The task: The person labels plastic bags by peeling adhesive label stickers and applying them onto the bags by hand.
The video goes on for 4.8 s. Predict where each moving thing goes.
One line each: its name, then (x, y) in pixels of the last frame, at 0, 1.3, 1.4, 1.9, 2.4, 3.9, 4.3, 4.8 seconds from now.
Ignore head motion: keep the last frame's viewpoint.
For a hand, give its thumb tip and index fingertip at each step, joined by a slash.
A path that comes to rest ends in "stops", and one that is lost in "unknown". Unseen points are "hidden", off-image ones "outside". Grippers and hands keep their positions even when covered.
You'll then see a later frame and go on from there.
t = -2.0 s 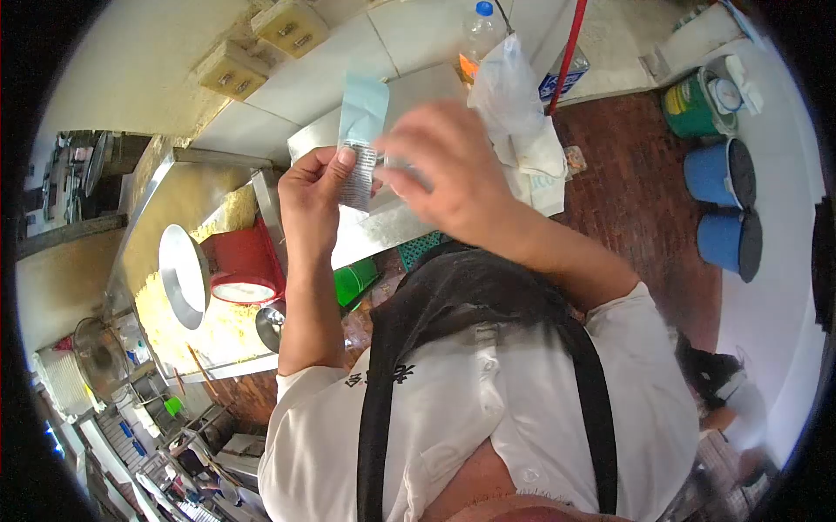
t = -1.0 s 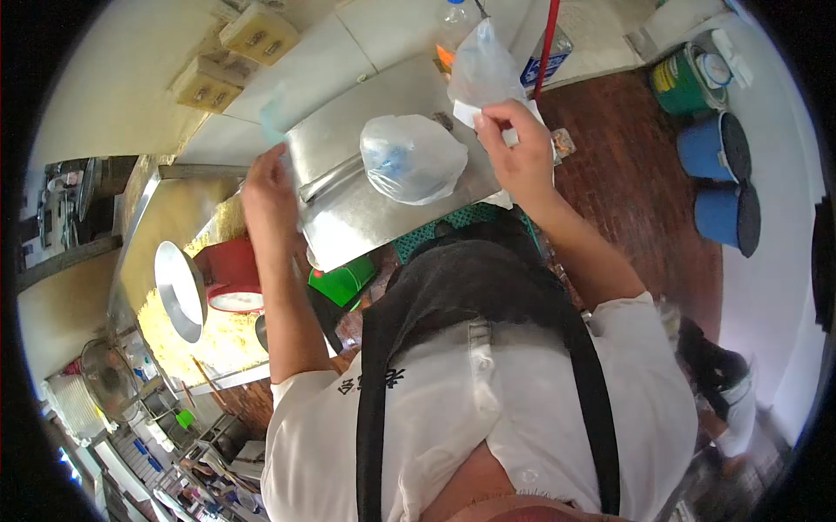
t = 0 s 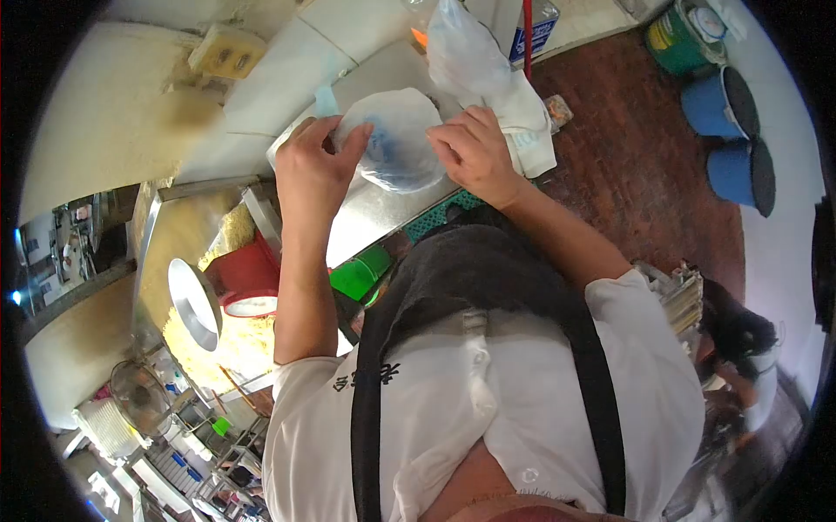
light blue label backing strip: (325, 107) (329, 106) (325, 103) (159, 128) (225, 91) hidden hidden hidden
clear plastic bag with blue print: (395, 140) (397, 139) (394, 138) (319, 116) (315, 117) (440, 73) (442, 49) (458, 57)
small white printed sticker: hidden (411, 131) (408, 130) (293, 112) hidden hidden hidden hidden
left hand: (368, 132)/(336, 121) (367, 125)/(342, 133) (359, 119)/(343, 127) (172, 150)/(195, 131) (211, 142)/(226, 113) (434, 76)/(429, 71) (434, 48)/(429, 44) (442, 85)/(442, 76)
right hand: (436, 146)/(436, 135) (426, 117)/(447, 97) (439, 125)/(455, 104) (413, 124)/(421, 116) (442, 75)/(435, 67) (490, 49)/(496, 39) (443, 54)/(466, 7) (464, 68)/(485, 19)

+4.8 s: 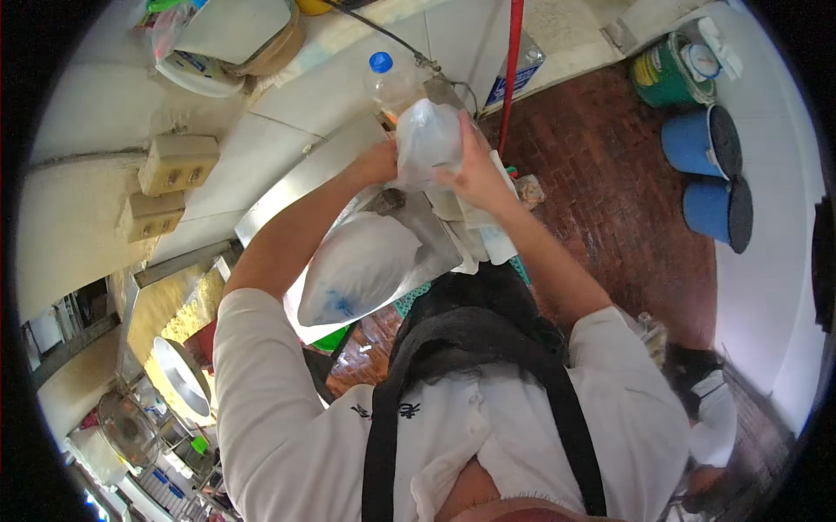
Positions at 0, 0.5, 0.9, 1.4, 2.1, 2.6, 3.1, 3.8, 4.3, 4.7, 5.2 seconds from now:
light blue label backing strip: hidden (387, 176) (297, 182) (277, 264) (270, 317) (274, 326) (283, 283) (288, 293) (229, 306) (147, 361) (210, 319)
clear plastic bag with blue print: (428, 144) (423, 144) (430, 148) (427, 165) (427, 165) (427, 165) (427, 165) (427, 165) (427, 165) (427, 165) hidden
clear plastic bag with blue print: (359, 268) (359, 268) (359, 268) (359, 268) (359, 268) (359, 268) (359, 268) (359, 268) (341, 267) (283, 277) (465, 222)
small white printed sticker: hidden hidden hidden hidden (273, 328) (302, 311) (363, 299) (367, 289) (307, 304) (251, 317) hidden
left hand: (410, 173)/(410, 159) (390, 192)/(396, 165) (302, 161)/(296, 168) (268, 259)/(270, 238) (281, 341)/(272, 313) (268, 336)/(266, 323) (320, 317)/(302, 292) (324, 319)/(303, 299) (226, 334)/(229, 313) (167, 390)/(170, 362) (328, 208)/(353, 196)
right hand: (432, 175)/(461, 113) (443, 173)/(435, 134) (466, 168)/(463, 128) (294, 274)/(291, 248) (276, 346)/(266, 327) (310, 309)/(312, 294) (371, 315)/(367, 304) (350, 307)/(382, 238) (403, 259)/(417, 228) (380, 270)/(381, 255) (393, 164)/(385, 134)

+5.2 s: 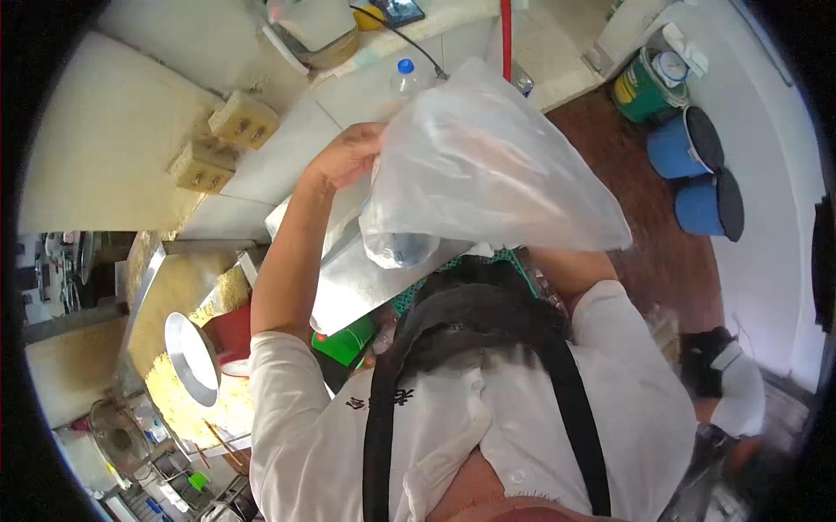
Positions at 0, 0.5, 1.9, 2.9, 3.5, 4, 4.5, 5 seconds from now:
light blue label backing strip: (287, 187) (357, 172) hidden (383, 104) (299, 199) (292, 278) (245, 227) (346, 192)
clear plastic bag with blue print: (486, 167) (475, 165) (447, 148) (456, 132) stops
small white printed sticker: hidden hidden hidden hidden (303, 189) (291, 271) (452, 185) (433, 200)
left hand: (390, 135)/(405, 136) (372, 138)/(381, 129) (441, 161)/(440, 146) (370, 90)/(372, 97) (290, 214)/(300, 205) (282, 276)/(288, 259) (241, 231)/(241, 223) (370, 217)/(354, 214)
right hand: (438, 108)/(430, 93) (452, 72)/(443, 55) (448, 151)/(455, 104) (394, 118)/(389, 118) (324, 203)/(311, 164) (285, 279)/(287, 256) (460, 192)/(466, 185) (401, 249)/(401, 231)

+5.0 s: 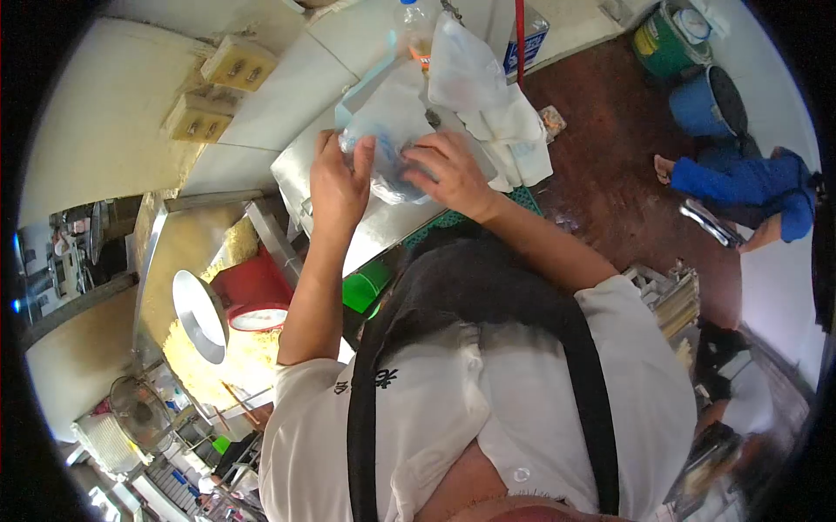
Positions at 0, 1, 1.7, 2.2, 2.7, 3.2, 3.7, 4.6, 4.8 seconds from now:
light blue label backing strip: (345, 115) (338, 123) (164, 149) (283, 67) (407, 35) (440, 57) (425, 60) (363, 75) (354, 108)
clear plastic bag with blue print: (388, 159) (399, 152) (324, 101) (518, 132) (483, 79) (464, 97) (454, 62) (452, 49) (452, 49)
small white printed sticker: (449, 113) (412, 149) (315, 109) hidden hidden hidden hidden hidden hidden
left hand: (371, 139)/(355, 138) (363, 147)/(352, 140) (183, 172)/(188, 174) (276, 74)/(294, 66) (395, 50)/(385, 55) (437, 86)/(432, 83) (429, 84)/(426, 77) (359, 90)/(348, 75) (351, 125)/(345, 104)
right hand: (409, 176)/(408, 155) (413, 133)/(426, 110) (445, 121)/(428, 113) (490, 38)/(471, 19) (478, 14)/(466, 3) (478, 82)/(475, 74) (459, 62)/(472, 10) (377, 86)/(368, 64) (365, 100)/(360, 79)

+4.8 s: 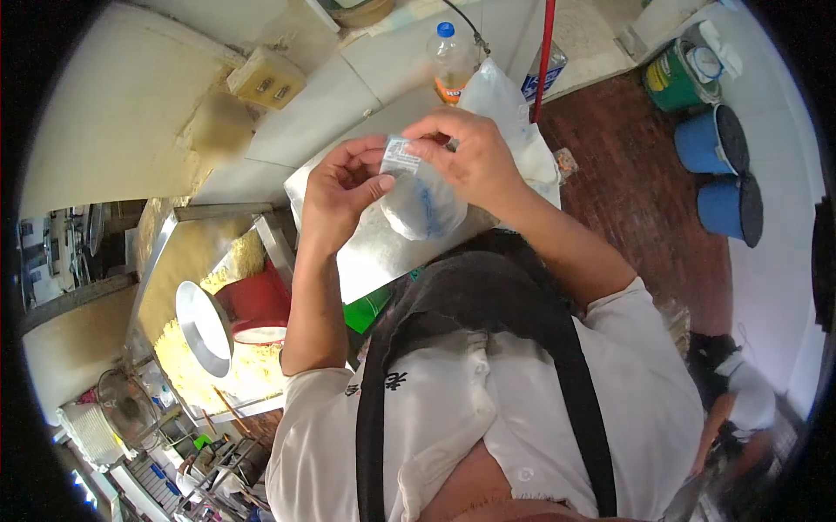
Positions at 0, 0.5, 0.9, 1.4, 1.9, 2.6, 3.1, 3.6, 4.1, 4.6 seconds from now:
light blue label backing strip: (397, 157) (380, 167) (375, 184) (371, 163) (386, 141) (409, 147) (292, 166) (321, 175) (337, 123) (363, 56)
clear plastic bag with blue print: (426, 200) (426, 200) (426, 200) (426, 200) (426, 200) (417, 192) (422, 196) (414, 179) (371, 197) (479, 100)
small white printed sticker: (402, 151) (381, 180) (394, 171) (488, 190) (436, 193) hidden hidden (437, 176) (362, 248) hidden
left hand: (392, 174)/(386, 148) (377, 190)/(375, 174) (360, 198)/(363, 184) (407, 224)/(385, 177) (396, 196)/(381, 178) (406, 202)/(391, 186) (312, 185)/(298, 176) (326, 189)/(336, 183) (351, 187)/(348, 181) (374, 67)/(380, 56)
right hand: (411, 151)/(407, 128) (387, 179)/(393, 163) (400, 168)/(406, 160) (498, 192)/(503, 190) (445, 227)/(451, 196) (442, 181)/(459, 158) (459, 153)/(453, 142) (469, 125)/(460, 118) (463, 211)/(428, 143) (477, 101)/(455, 90)

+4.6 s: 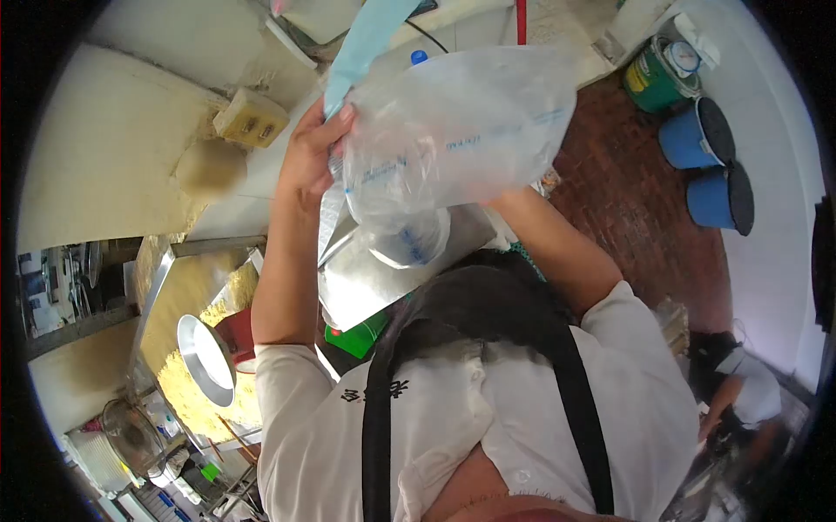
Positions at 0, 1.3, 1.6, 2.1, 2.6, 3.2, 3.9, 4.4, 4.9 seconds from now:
light blue label backing strip: (337, 98) hidden (445, 86) (359, 133) (354, 175) (325, 203) (331, 219) (287, 211) (354, 188)
small white printed sticker: hidden (444, 162) (451, 154) (467, 138) stops
small white printed sticker: hidden hidden hidden hidden (348, 188) (326, 212) (323, 231) (441, 186) (428, 206)
left hand: (347, 108)/(354, 95) (428, 143)/(424, 135) (455, 154)/(457, 144) (365, 146)/(367, 153) (343, 190)/(353, 194) (329, 223)/(338, 215) (332, 242)/(335, 232) (288, 224)/(285, 208) (377, 226)/(361, 209)
right hand: (450, 131)/(429, 121) (510, 125)/(514, 95) (470, 143)/(462, 122) (529, 135)/(530, 111) (367, 140)/(373, 143) (335, 219)/(334, 200) (332, 225)/(338, 216) (451, 176)/(456, 171) (424, 260)/(425, 238)

